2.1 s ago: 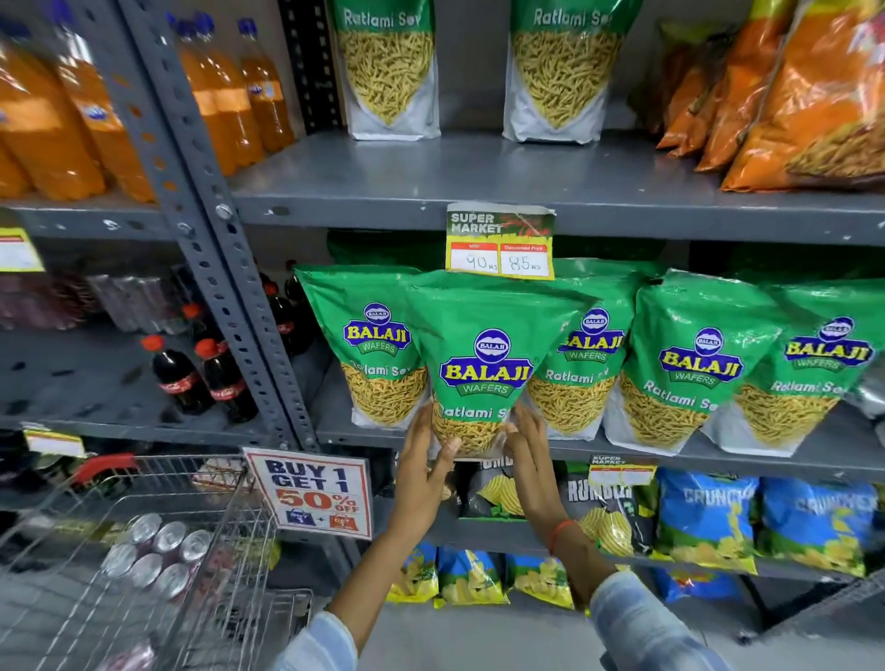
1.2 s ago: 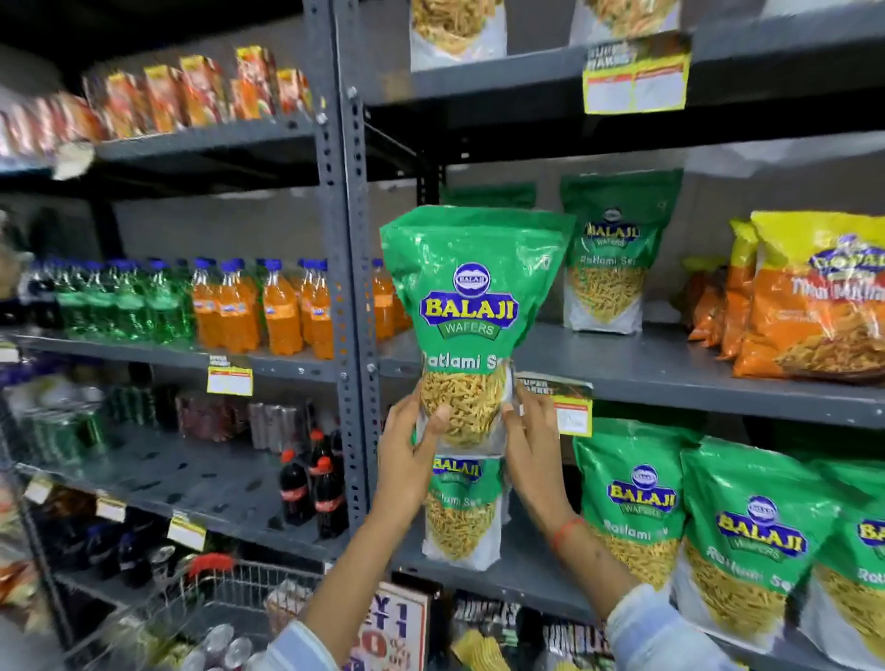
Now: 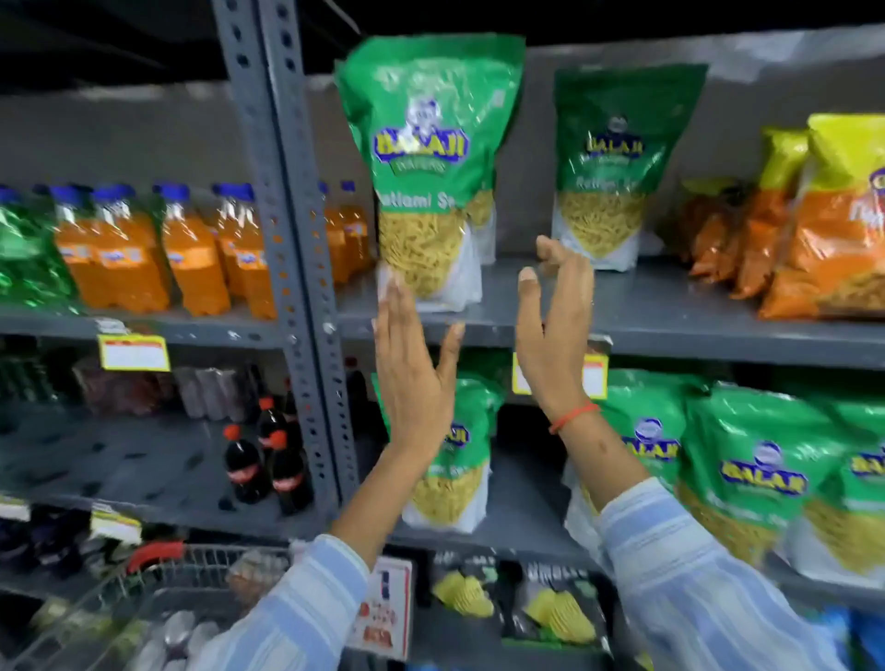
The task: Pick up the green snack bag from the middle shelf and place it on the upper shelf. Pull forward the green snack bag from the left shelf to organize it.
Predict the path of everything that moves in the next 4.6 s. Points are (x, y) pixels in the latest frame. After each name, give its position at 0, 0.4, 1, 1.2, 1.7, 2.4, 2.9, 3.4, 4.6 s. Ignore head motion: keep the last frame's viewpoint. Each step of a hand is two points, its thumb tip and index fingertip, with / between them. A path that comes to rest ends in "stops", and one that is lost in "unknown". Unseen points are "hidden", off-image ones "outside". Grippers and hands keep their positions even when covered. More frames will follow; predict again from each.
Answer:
green Balaji snack bag: (750, 477) (750, 477) (732, 471) (734, 471) (754, 418) (744, 186) (653, 177) (628, 294) (628, 294)
green Balaji snack bag: (459, 457) (459, 457) (459, 457) (459, 457) (459, 457) (459, 457) (459, 457) (459, 457) (442, 447)
left hand: (455, 322)/(396, 277) (654, 508)/(633, 459) (722, 544)/(680, 511) (726, 534)/(690, 498) (767, 505)/(718, 458) (733, 302)/(688, 262) (661, 254)/(609, 231) (647, 293)/(590, 255) (426, 466)/(429, 459)
right hand: (532, 272)/(538, 246) (731, 473)/(744, 449) (757, 536)/(758, 505) (759, 537)/(750, 510) (826, 502)/(810, 460) (857, 285)/(796, 261) (710, 226)/(681, 226) (741, 271)/(759, 229) (458, 478)/(489, 449)

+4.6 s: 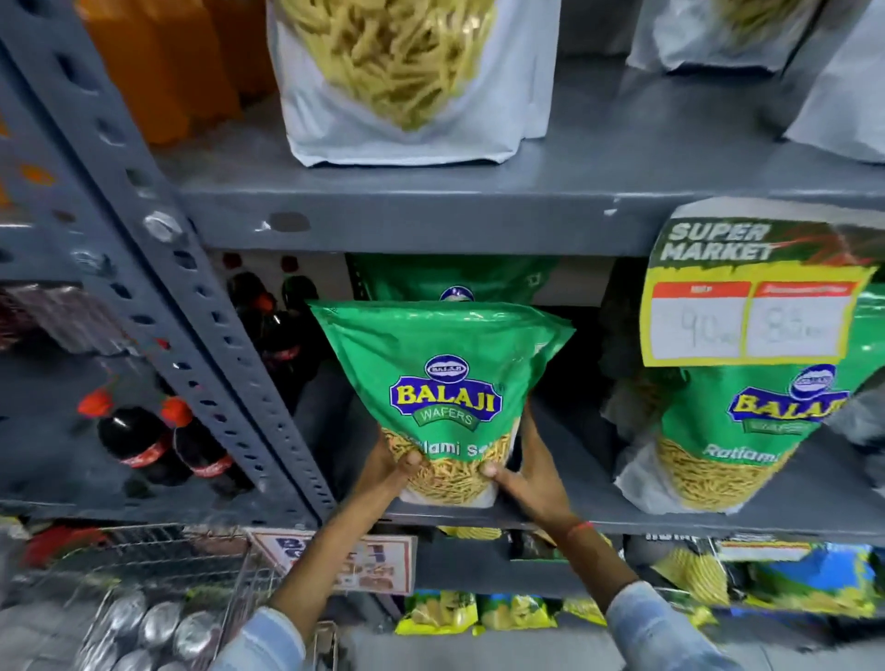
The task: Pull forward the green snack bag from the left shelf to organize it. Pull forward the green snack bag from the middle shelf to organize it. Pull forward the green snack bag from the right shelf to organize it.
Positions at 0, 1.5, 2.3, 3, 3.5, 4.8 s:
green Balaji snack bag: (754, 418) (754, 418) (711, 392) (718, 389) (701, 408) (701, 408)
left hand: (430, 455)/(424, 411) (548, 485)/(474, 415) (758, 486)/(644, 422) (766, 481)/(655, 425) (845, 479)/(710, 395) outside
right hand: (478, 454)/(508, 386) (635, 451)/(636, 386) (754, 452)/(731, 402) (779, 449)/(714, 417) outside/(855, 394) outside

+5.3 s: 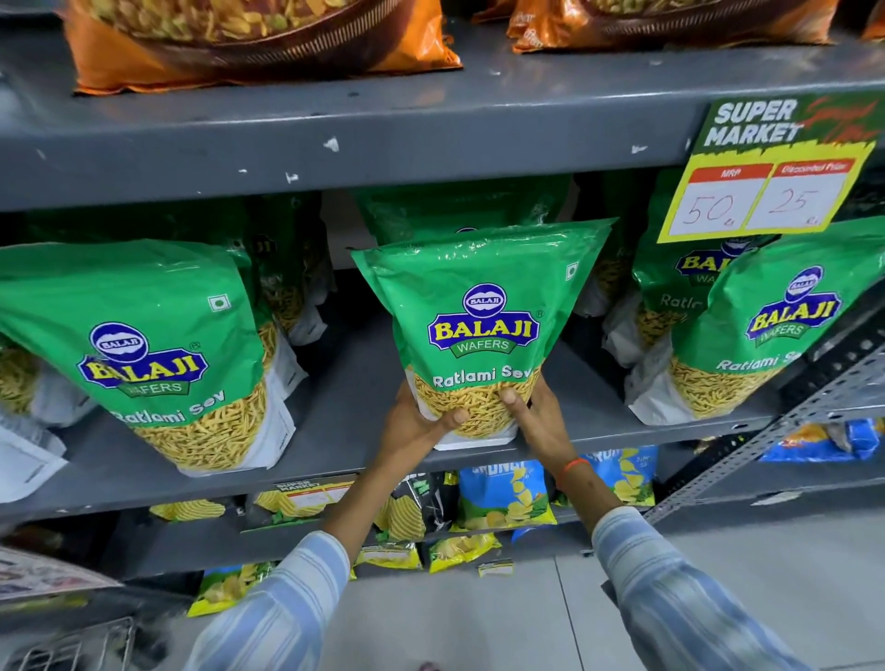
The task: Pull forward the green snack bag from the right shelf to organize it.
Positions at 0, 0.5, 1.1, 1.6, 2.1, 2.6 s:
green Balaji snack bag: (770, 325) (770, 325) (738, 322) (728, 321) (736, 322) (802, 320)
left hand: (478, 409)/(441, 372) (529, 377)/(438, 322) (756, 384)/(637, 339) (735, 387)/(653, 362) (735, 385)/(655, 359) (688, 403)/(634, 360)
right hand: (498, 382)/(501, 355) (621, 343)/(640, 292) (789, 348)/(761, 321) (777, 330)/(730, 322) (794, 345)/(709, 340) (779, 378)/(782, 354)

